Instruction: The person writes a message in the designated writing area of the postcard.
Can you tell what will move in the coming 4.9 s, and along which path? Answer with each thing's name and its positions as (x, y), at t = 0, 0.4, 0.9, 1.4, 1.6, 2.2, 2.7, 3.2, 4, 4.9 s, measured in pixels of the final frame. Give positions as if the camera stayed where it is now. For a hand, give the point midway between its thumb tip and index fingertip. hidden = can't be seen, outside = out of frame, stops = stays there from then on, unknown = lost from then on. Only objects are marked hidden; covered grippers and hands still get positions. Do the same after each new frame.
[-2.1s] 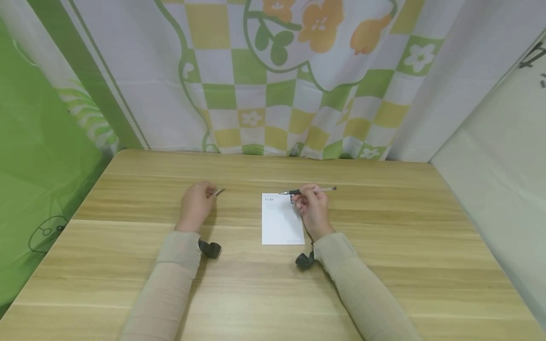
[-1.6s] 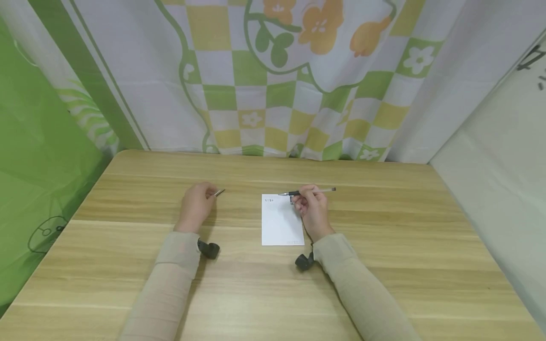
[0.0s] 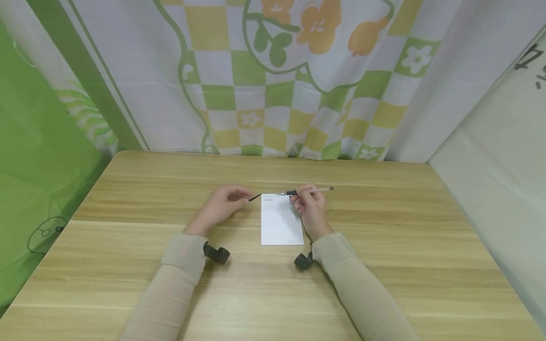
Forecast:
clear pen with black grip: (305, 191) (304, 192) (299, 193) (295, 194) (294, 195) (293, 195) stops
pen cap with black clip: (254, 197) (260, 201) (262, 202) (263, 202) (264, 202) (266, 201) (267, 201) (268, 201) (269, 199) (264, 193)
left hand: (255, 197) (260, 200) (262, 201) (263, 202) (264, 202) (266, 201) (268, 200) (269, 199) (269, 199) (261, 190)
right hand: (301, 189) (299, 190) (294, 192) (290, 195) (289, 195) stops

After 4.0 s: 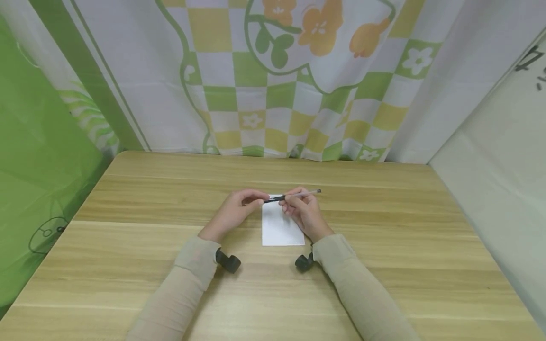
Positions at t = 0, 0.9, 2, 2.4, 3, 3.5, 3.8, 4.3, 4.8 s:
clear pen with black grip: (294, 195) (291, 198) (282, 209) (279, 215) (276, 216) (273, 217) (276, 214) (284, 207) (293, 205)
pen cap with black clip: (270, 200) (265, 194) (259, 193) (260, 193) (261, 191) (262, 191) (265, 186) (275, 180) (283, 179)
left hand: (270, 199) (262, 190) (258, 186) (259, 184) (262, 184) (264, 185) (264, 185) (258, 184) (252, 184)
right hand: (289, 197) (286, 197) (279, 201) (277, 206) (275, 209) (275, 210) (277, 208) (286, 201) (296, 198)

